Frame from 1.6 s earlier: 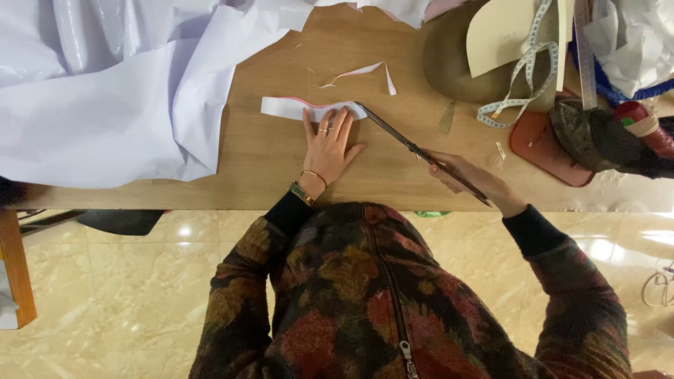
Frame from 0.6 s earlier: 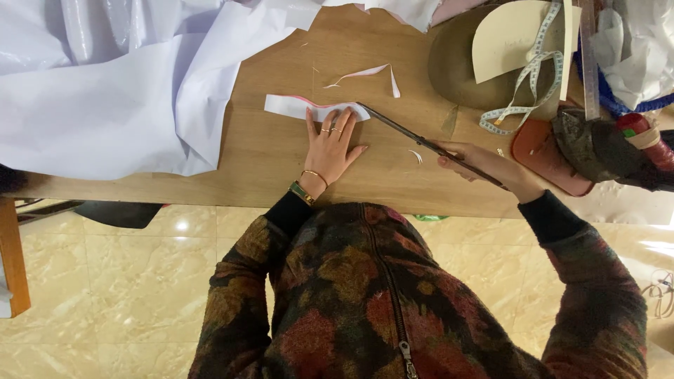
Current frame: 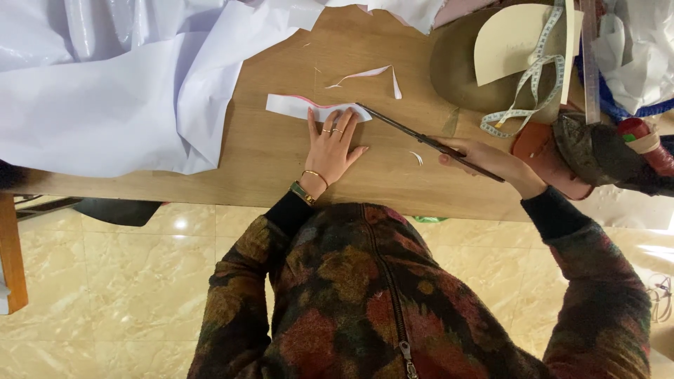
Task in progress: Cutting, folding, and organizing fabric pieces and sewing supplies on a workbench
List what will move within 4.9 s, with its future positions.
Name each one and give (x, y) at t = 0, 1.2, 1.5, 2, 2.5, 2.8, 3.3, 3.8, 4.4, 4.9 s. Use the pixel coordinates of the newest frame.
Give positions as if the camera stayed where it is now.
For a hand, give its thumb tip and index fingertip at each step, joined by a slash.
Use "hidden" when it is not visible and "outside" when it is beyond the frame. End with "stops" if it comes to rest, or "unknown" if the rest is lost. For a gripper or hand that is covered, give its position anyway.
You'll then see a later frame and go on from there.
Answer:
large tailor's scissors: (427, 140) (429, 136) (429, 134) (429, 130) (433, 126) (435, 154) (435, 168) (431, 133) (430, 122) (432, 122)
right hand: (434, 157)/(424, 138) (440, 149)/(428, 134) (439, 148)/(428, 133) (439, 145)/(428, 127) (445, 141)/(448, 144) (450, 156)/(444, 178) (446, 165)/(448, 193) (449, 137)/(454, 149) (447, 136)/(439, 133) (447, 133)/(439, 134)

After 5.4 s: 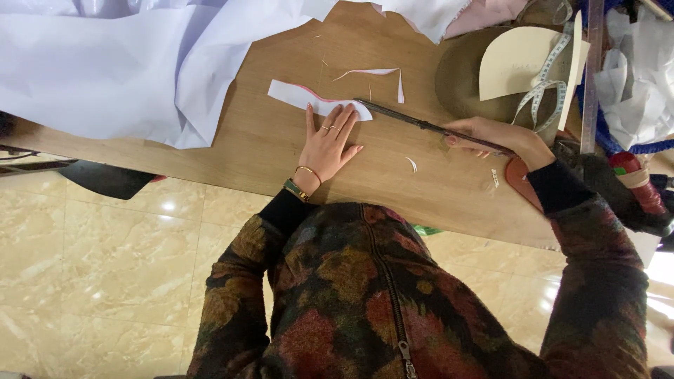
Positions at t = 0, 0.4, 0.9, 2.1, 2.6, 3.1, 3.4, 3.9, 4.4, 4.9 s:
large tailor's scissors: (432, 127) (435, 117) (419, 194) (390, 195) (393, 189) (394, 188) (395, 187) (399, 185) stops
right hand: (443, 141)/(439, 141) (442, 136)/(434, 125) (439, 194)/(421, 227) (404, 205)/(382, 201) (402, 200)/(391, 208) (404, 197)/(393, 207) (405, 197)/(393, 203) (407, 199)/(393, 198) (406, 193)/(399, 206) (409, 196)/(397, 195)

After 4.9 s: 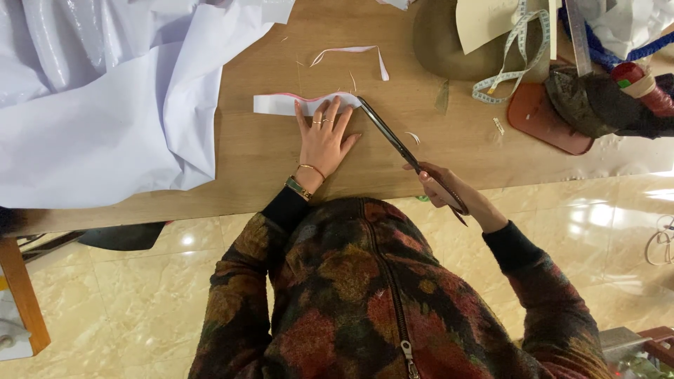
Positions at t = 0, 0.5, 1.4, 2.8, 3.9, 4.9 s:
large tailor's scissors: (411, 160) (441, 139) (450, 106) (448, 112) stops
thin white fabric trimmings: (360, 48) (360, 48) (360, 48) (360, 48) (360, 48) (346, 53)
steam iron with red handle: (613, 100) (613, 100) (613, 100) (588, 118) (596, 125) (596, 125)
olive-brown pressing cushion: (470, 37) (470, 37) (470, 37) (470, 37) outside outside
cream cardboard pattern: (493, 20) (493, 20) (493, 20) (493, 20) outside outside
white measuring tape: (514, 53) (514, 53) (514, 53) (514, 53) outside outside
left hand: (357, 134)/(351, 107) (356, 135)/(350, 107) (391, 139)/(385, 118) (402, 135)/(400, 117) (388, 128)/(382, 113) (355, 149)/(344, 135)
right hand: (420, 168)/(407, 170) (432, 163)/(444, 143) (456, 138)/(466, 117) (600, 117)/(605, 102) (486, 24)/outside (351, 57)/(359, 49)

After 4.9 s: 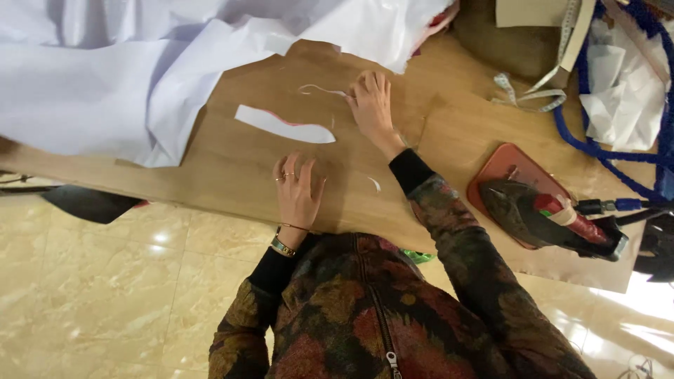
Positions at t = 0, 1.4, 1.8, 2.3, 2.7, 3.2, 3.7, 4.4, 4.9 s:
curved white strip with red edge: (285, 127) (285, 127) (286, 129) (249, 108) (246, 103) stops
thin white fabric trimmings: (339, 94) (372, 176) (337, 169) (334, 177) (334, 177) (286, 161) (269, 167) (225, 192) (244, 197)
left hand: (323, 177)/(314, 159) (300, 181)/(299, 162) (295, 152)/(298, 132) (254, 126)/(248, 112) (297, 196)/(279, 161) (262, 196)/(243, 175) (191, 201)/(210, 196) (231, 185)/(244, 177) (236, 188)/(245, 185)
right hand: (346, 100)/(354, 95) (382, 201)/(405, 185) (326, 189)/(335, 165) (321, 115)/(314, 97) (339, 199)/(366, 145) (268, 171)/(265, 132) (314, 147)/(322, 120) (234, 187)/(222, 163) (231, 191)/(216, 179)

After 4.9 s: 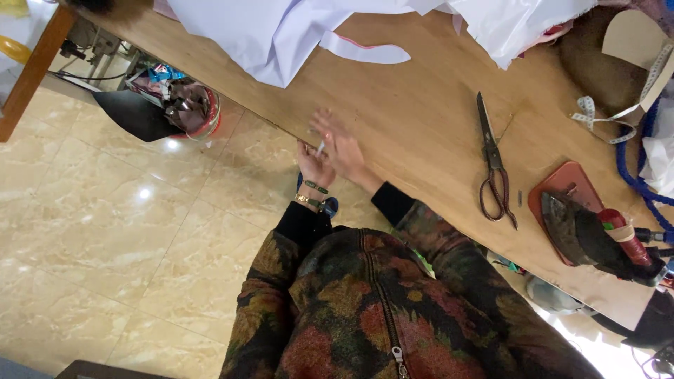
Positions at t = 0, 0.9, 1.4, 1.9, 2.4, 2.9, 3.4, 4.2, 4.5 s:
large white fabric sheet: (274, 29) (274, 29) (274, 29) (274, 29) outside outside outside outside outside
thin white fabric trimmings: (320, 147) (308, 160) (258, 140) (142, 107) hidden hidden hidden hidden hidden
left hand: (304, 140)/(315, 139) (296, 143)/(303, 138) (242, 132)/(247, 116) (114, 88)/(130, 90) (125, 48)/(91, 58) (243, 56)/(213, 23) (290, 56)/(269, 23) (287, 61)/(263, 26) (291, 55)/(267, 16)
right hand: (326, 132)/(308, 120) (311, 147)/(303, 133) (379, 131)/(368, 109) (341, 105)/(342, 85) (232, 82)/(229, 11) outside outside outside outside

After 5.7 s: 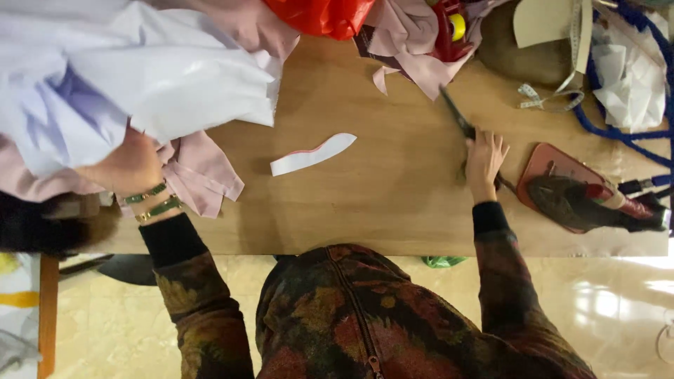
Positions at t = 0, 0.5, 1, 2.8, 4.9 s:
large tailor's scissors: (471, 136) (485, 87) (485, 87) (485, 87) hidden
curved white strip with red edge: (314, 156) (314, 156) (420, 74) (484, 65) hidden
large white fabric sheet: (121, 79) (121, 81) (122, 65) (289, 193) (351, 214)
left hand: (55, 156)/(74, 94) (52, 162)/(66, 106) (57, 153)/(73, 105) (210, 137)/(209, 133) (184, 108)/(174, 101)
right hand: (467, 140)/(477, 131) (351, 137)/(349, 118) (451, 67)/(445, 63) (424, 182)/(426, 165) unknown

